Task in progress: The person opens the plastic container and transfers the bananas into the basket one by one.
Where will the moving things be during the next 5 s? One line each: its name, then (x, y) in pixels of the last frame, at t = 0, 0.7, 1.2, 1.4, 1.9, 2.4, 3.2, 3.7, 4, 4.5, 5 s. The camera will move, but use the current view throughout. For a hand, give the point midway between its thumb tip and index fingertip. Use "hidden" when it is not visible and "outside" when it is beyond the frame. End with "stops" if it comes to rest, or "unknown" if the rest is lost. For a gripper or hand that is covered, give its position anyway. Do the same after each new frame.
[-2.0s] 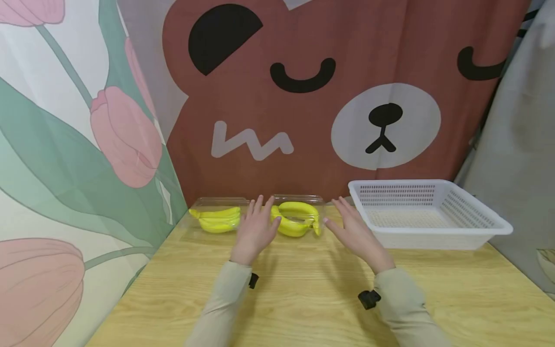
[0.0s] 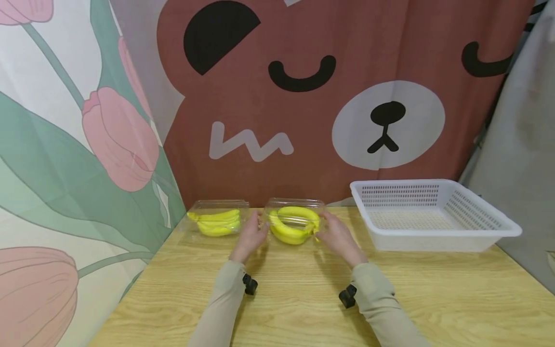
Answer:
left hand: (269, 218) (266, 227) (266, 227) (266, 227) (269, 230) (274, 233) (277, 233) (274, 226) (261, 211) (216, 208) (194, 215)
right hand: (320, 223) (319, 223) (323, 216) (321, 215) (324, 211) (330, 196) (329, 193) (326, 196) (316, 199) (287, 203) (249, 212)

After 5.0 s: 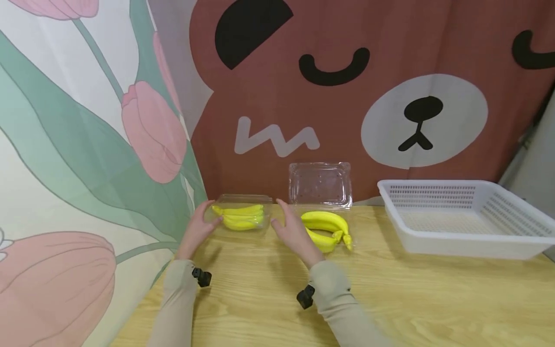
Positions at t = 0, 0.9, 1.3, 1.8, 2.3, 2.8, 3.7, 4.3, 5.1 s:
clear plastic clamshell container: (242, 213) (241, 215) (240, 222) (242, 228) (243, 228) (244, 227) (248, 225) (255, 212) (256, 212)
bunch of yellow bananas: (242, 218) (241, 220) (241, 227) (241, 231) (242, 233) (243, 233) (254, 231) stops
left hand: (220, 209) (216, 219) (217, 223) (215, 226) (214, 228) (217, 229) (221, 231) (227, 230) (231, 230)
right hand: (276, 208) (261, 223) (261, 224) (257, 230) (259, 230) (260, 224) (268, 211) (286, 185) (286, 187)

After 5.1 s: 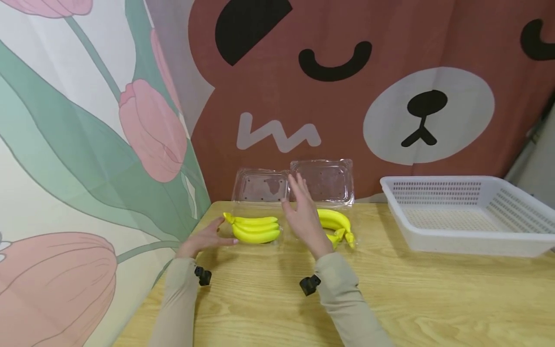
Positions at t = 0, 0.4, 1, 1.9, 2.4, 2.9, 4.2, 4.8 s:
single yellow banana: (331, 216) (331, 216) (331, 216) (331, 216) (331, 216) (333, 215) (335, 199) (357, 187)
left hand: (232, 229) (234, 228) (233, 227) (254, 209) (301, 239) (301, 241) unknown
right hand: (287, 185) (293, 183) (312, 182) (337, 199) (336, 214) (336, 219) (335, 202) (361, 191)

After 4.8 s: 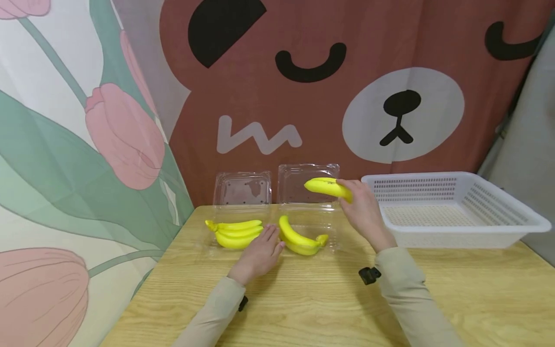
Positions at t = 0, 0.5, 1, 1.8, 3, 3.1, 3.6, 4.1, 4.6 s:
single yellow banana: (333, 188) (363, 179) (384, 176) (413, 196) (431, 206) stops
right hand: (342, 191) (371, 183) (393, 180) (421, 195) (348, 203) (342, 207) (308, 224) (292, 233) (294, 232)

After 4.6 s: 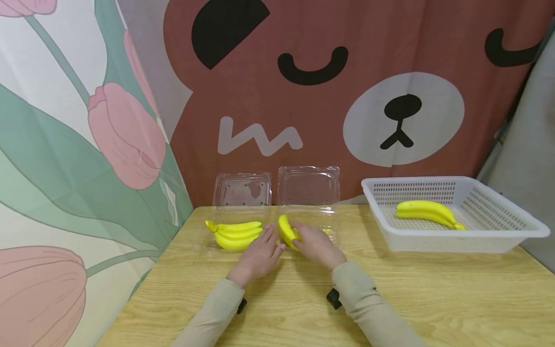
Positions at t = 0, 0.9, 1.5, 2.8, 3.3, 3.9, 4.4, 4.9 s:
single yellow banana: (294, 239) (308, 206) (339, 195) (410, 207) (410, 213) (407, 221) stops
right hand: (293, 234) (312, 206) (345, 194) (415, 205) (417, 208) (399, 204) (362, 209) (317, 212)

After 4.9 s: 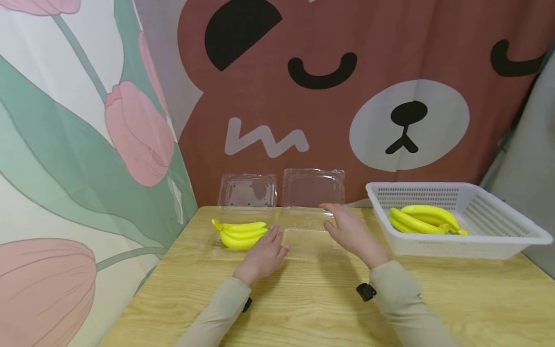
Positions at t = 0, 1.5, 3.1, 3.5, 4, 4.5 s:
bunch of yellow bananas: (242, 235) (239, 235) (243, 208) (265, 190) (320, 180) (375, 174)
right hand: (323, 214) (257, 228) (260, 209) (285, 198) (340, 189) (397, 184)

